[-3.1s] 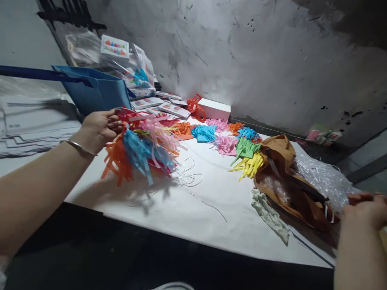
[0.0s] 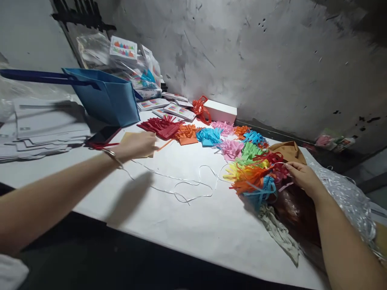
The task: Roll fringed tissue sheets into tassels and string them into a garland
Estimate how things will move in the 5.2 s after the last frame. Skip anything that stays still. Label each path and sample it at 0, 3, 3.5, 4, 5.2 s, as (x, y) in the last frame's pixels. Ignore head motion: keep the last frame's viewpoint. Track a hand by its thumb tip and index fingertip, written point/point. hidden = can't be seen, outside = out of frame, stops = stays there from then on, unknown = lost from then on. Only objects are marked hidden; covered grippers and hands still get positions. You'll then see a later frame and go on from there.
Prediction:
multicolored tissue tassel bunch: (259, 176) (195, 190) (193, 190) (198, 195) (201, 201)
white string: (178, 185) (285, 196) (128, 164) hidden (166, 153)
left hand: (167, 150)/(158, 149) (222, 171)/(221, 168) (215, 167)/(213, 172) (207, 169)/(214, 161) (147, 113)/(141, 125)
right hand: (282, 165)/(282, 168) (354, 184)/(355, 190) (230, 176)/(229, 171) unknown

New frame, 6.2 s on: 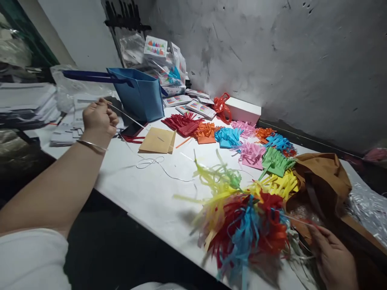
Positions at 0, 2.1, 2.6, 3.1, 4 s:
multicolored tissue tassel bunch: (242, 224) (218, 183) (224, 203) (236, 205) (232, 208)
white string: (154, 157) (199, 145) (197, 146) (187, 147) (174, 212)
left hand: (110, 98)/(111, 107) (188, 133)/(187, 140) (179, 132)/(180, 136) (183, 131)/(182, 132) (213, 153)/(209, 160)

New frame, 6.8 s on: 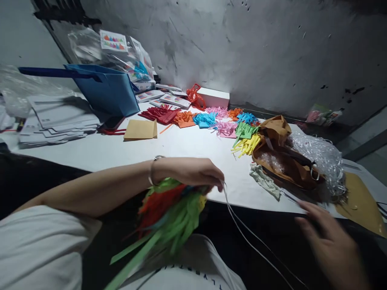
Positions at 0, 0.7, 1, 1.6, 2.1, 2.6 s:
multicolored tissue tassel bunch: (172, 211) (210, 202) (210, 198) (209, 206) (212, 209) (213, 206)
white string: (239, 226) (226, 193) hidden hidden hidden hidden
left hand: (221, 186)/(220, 197) (218, 201)/(218, 193) (214, 193)/(219, 190) (210, 209)/(217, 173) (213, 222)/(225, 184) (213, 215)/(228, 196)
right hand: (296, 216)/(299, 202) (228, 193)/(220, 202) (223, 200)/(227, 185) (211, 195)/(210, 188) (220, 195)/(217, 191) (215, 190)/(213, 186)

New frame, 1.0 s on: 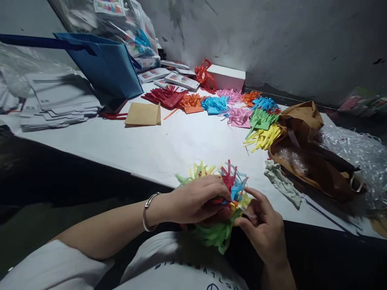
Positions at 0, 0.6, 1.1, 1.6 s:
multicolored tissue tassel bunch: (218, 211) (215, 218) (220, 225) (220, 220)
left hand: (222, 205)/(230, 203) (216, 220)/(228, 176) (221, 249)/(236, 188) (221, 239)/(239, 206)
right hand: (234, 215)/(239, 194) (219, 205)/(217, 194) (230, 206)/(227, 201) (223, 197)/(221, 193)

